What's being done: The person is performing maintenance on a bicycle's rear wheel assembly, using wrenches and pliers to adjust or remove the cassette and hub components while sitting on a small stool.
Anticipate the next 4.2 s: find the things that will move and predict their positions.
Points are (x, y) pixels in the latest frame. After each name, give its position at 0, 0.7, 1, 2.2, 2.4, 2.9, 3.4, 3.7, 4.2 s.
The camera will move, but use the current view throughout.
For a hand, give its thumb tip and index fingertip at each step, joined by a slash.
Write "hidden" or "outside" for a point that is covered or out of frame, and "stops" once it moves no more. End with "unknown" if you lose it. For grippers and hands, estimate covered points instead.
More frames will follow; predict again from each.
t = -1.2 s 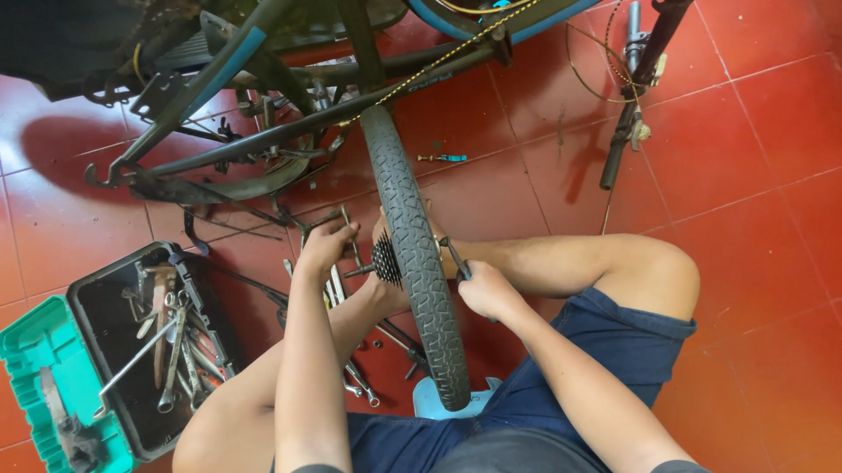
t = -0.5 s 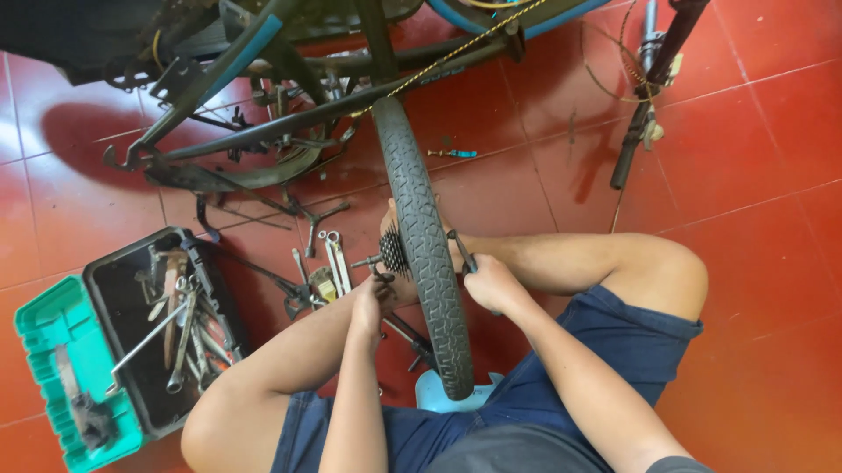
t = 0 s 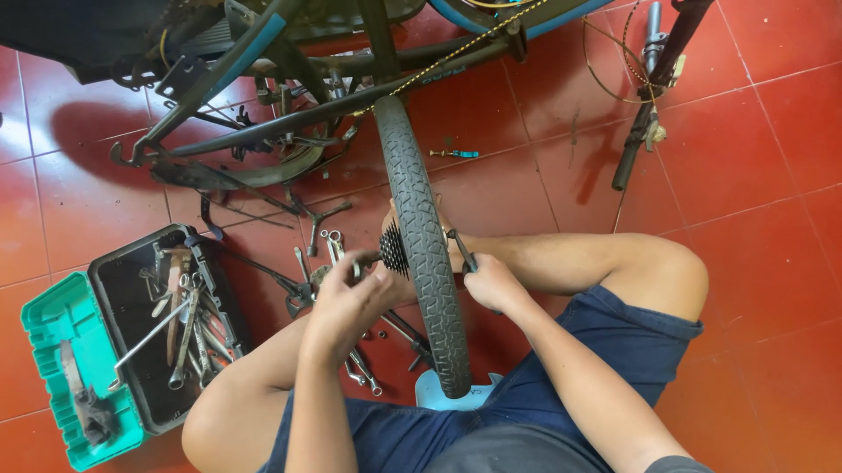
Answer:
metal wrench: (357, 269) (373, 268) (381, 284) (359, 228) (368, 250) (376, 288) (363, 250) (354, 220) (379, 276)
left hand: (383, 269)/(376, 254) (371, 254)/(371, 248) (388, 290)/(397, 301) (369, 213)/(358, 210) (375, 233)/(370, 229) (396, 309)/(393, 312) (369, 255)/(377, 247) (361, 207)/(356, 208) (389, 262)/(395, 273)

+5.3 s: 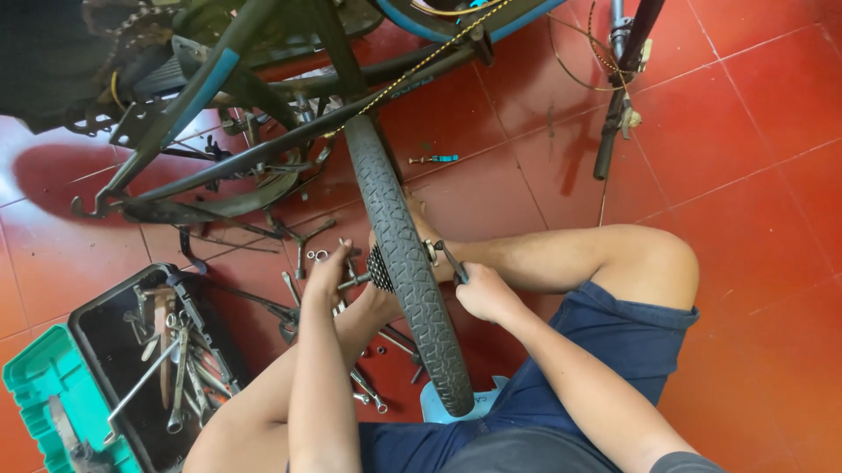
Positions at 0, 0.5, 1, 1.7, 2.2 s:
metal wrench: (349, 261) (366, 297) (334, 286) (339, 241) (359, 277)
left hand: (347, 243)/(350, 254) (385, 304)/(382, 300) (347, 293)/(338, 283) (343, 224)/(349, 236) (365, 264)/(373, 263)

